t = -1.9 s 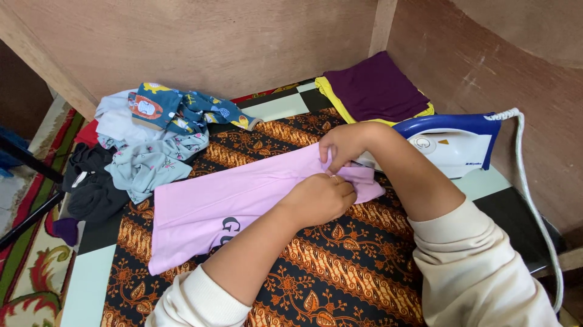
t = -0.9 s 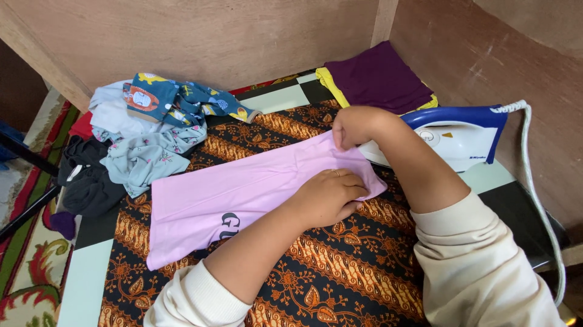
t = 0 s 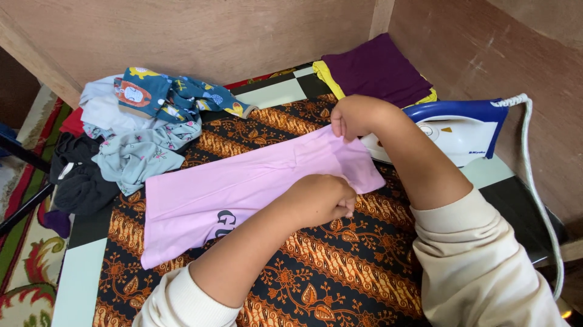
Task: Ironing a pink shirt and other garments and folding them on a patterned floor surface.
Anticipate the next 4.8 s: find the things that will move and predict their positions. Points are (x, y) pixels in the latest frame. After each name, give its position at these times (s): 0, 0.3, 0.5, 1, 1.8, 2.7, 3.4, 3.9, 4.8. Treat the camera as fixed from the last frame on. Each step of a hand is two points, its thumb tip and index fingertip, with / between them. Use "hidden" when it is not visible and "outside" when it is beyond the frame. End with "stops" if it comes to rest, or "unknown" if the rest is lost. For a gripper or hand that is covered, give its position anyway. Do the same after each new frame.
pink shirt: (250, 188) (251, 189) (251, 189) (251, 189) (265, 192) (272, 183) (265, 197) (258, 192) (258, 192)
white and blue electric iron: (444, 135) (444, 135) (444, 135) (444, 135) (444, 135) (444, 135) (444, 135) (424, 145) (349, 148)
left hand: (345, 215)/(345, 212) (339, 197)/(339, 192) (349, 206)/(347, 204) (369, 210)/(372, 201) (235, 211)/(229, 214) (184, 222)/(194, 205) (289, 185)/(295, 173) (397, 147)/(395, 98) (262, 150)/(253, 153)
right hand: (348, 144)/(340, 136) (337, 148)/(337, 133) (335, 148)/(335, 133) (332, 145)/(331, 133) (245, 225)/(242, 219) (176, 262)/(171, 259) (344, 133)/(335, 122) (418, 133)/(415, 121) (338, 136)/(340, 118)

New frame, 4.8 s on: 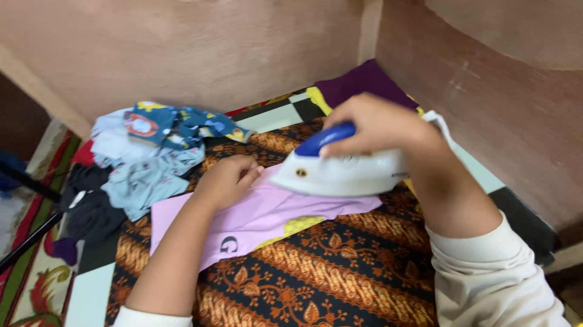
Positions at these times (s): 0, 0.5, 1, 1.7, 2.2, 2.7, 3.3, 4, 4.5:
white and blue electric iron: (342, 166) (335, 188) (352, 154) (308, 205) (339, 192) (243, 234) (214, 239) (216, 243) (270, 184)
left hand: (260, 172)/(252, 174) (262, 181)/(258, 169) (309, 224)/(283, 173) (243, 241)/(242, 232) (223, 246)/(228, 237) (204, 234)/(214, 226) (199, 216)/(201, 219) (200, 214)/(204, 220) (202, 211)/(201, 219)
right hand: (326, 157)/(329, 140) (321, 191)/(320, 174) (328, 148)/(340, 127) (290, 210)/(293, 184) (320, 199)/(325, 181) (216, 245)/(228, 216) (186, 256)/(196, 228) (189, 257)/(198, 228) (247, 185)/(257, 168)

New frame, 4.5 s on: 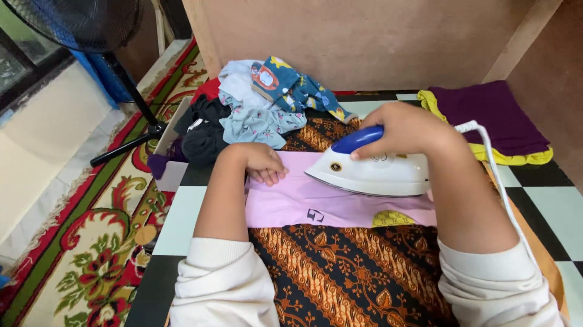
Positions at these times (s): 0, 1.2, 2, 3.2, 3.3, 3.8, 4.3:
white and blue electric iron: (373, 167) (304, 200) (314, 202) (354, 191) (362, 194) (390, 212) (405, 209)
left hand: (286, 171)/(281, 178) (277, 160)/(268, 167) (275, 164)/(264, 170) (272, 200)/(276, 181) (274, 198)/(277, 180) (291, 211)/(292, 193) (289, 213)/(294, 190)
right hand: (358, 160)/(367, 148) (281, 204)/(293, 180) (294, 207)/(301, 183) (340, 190)/(343, 167) (345, 191)/(352, 173) (368, 214)/(374, 193) (382, 213)/(389, 192)

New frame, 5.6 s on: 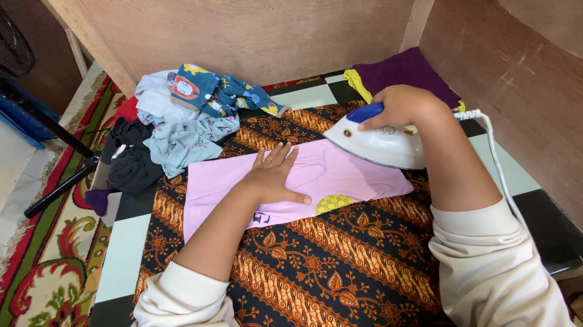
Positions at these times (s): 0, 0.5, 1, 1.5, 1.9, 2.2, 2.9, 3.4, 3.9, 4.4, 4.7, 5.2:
pink shirt: (299, 182) (299, 182) (303, 181) (303, 181) (291, 164) (285, 165) (279, 161) (283, 167) stops
white and blue electric iron: (384, 140) (403, 137) (447, 138) (447, 138) (447, 138) (447, 138) (447, 138) (422, 134) (372, 114) (334, 150) (357, 134) (358, 133)
left hand: (307, 206)/(294, 148) (307, 205)/(293, 148) (249, 153)/(249, 153) (234, 160)/(228, 160) (228, 148)/(220, 145) (238, 143)/(237, 132) (313, 167)/(314, 142) (343, 195)/(345, 163) (285, 157)/(285, 142) (267, 155)/(265, 139) stops
right hand: (362, 135)/(378, 118) (389, 123)/(403, 101) (354, 142)/(345, 136) (347, 138)/(346, 134) (337, 124)/(335, 118) (325, 123)/(316, 112) (351, 119)/(348, 109) (414, 127)/(415, 106) (363, 103)/(366, 72) (318, 136)/(313, 115) (347, 113)/(349, 96) (338, 111)/(357, 100)

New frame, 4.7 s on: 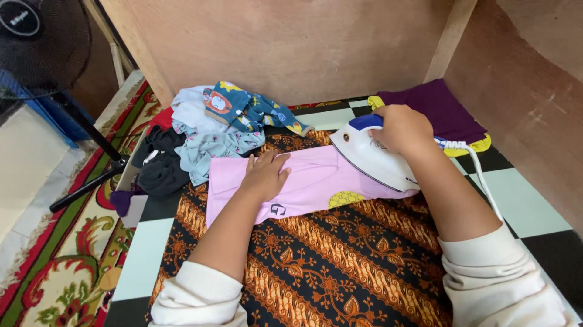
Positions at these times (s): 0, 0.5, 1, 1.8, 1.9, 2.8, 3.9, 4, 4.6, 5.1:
white and blue electric iron: (378, 156) (379, 155) (388, 155) (396, 164) (392, 160) (340, 151) (292, 175) (298, 190) (275, 204) (362, 180)
left hand: (288, 169)/(287, 153) (288, 170)/(288, 155) (288, 170)/(287, 155) (289, 169)/(288, 154) (289, 169)/(288, 153) (236, 165)/(243, 160) (237, 155)/(237, 153) (249, 168)/(247, 170) (257, 180)/(249, 180) (304, 181)/(300, 157)
right hand: (370, 136)/(372, 119) (362, 133)/(379, 124) (371, 134)/(384, 118) (376, 137)/(381, 132) (374, 148)/(375, 139) (318, 142)/(326, 126) (275, 165)/(275, 148) (278, 185)/(278, 168) (253, 208)/(251, 186) (347, 178)/(343, 159)

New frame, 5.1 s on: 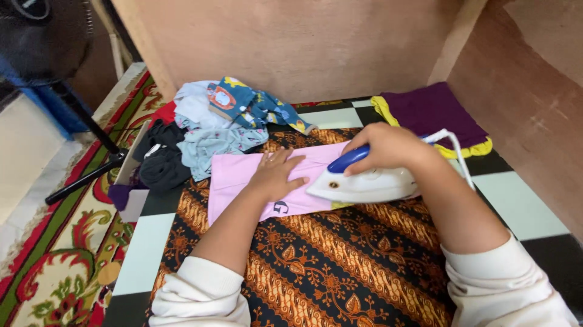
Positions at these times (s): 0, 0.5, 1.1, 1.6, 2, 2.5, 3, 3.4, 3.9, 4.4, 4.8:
white and blue electric iron: (366, 179) (386, 185) (389, 169) (391, 162) (410, 156) (372, 165) (278, 173) (279, 158) (269, 169) (278, 195) (327, 186)
left hand: (306, 178)/(302, 154) (307, 181)/(303, 156) (307, 181)/(303, 156) (307, 180)/(303, 156) (307, 180)/(303, 156) (284, 167)/(284, 162) (249, 153)/(252, 155) (237, 141)/(243, 150) (223, 127)/(232, 132) (259, 168)/(260, 176) (268, 181)/(255, 183)
right hand: (351, 176)/(347, 158) (375, 185)/(361, 172) (368, 161)/(368, 144) (371, 148)/(380, 133) (396, 130)/(415, 122) (359, 157)/(355, 140) (252, 176)/(255, 156) (258, 155)/(260, 134) (245, 163)/(249, 144) (252, 194)/(253, 174) (309, 186)/(307, 168)

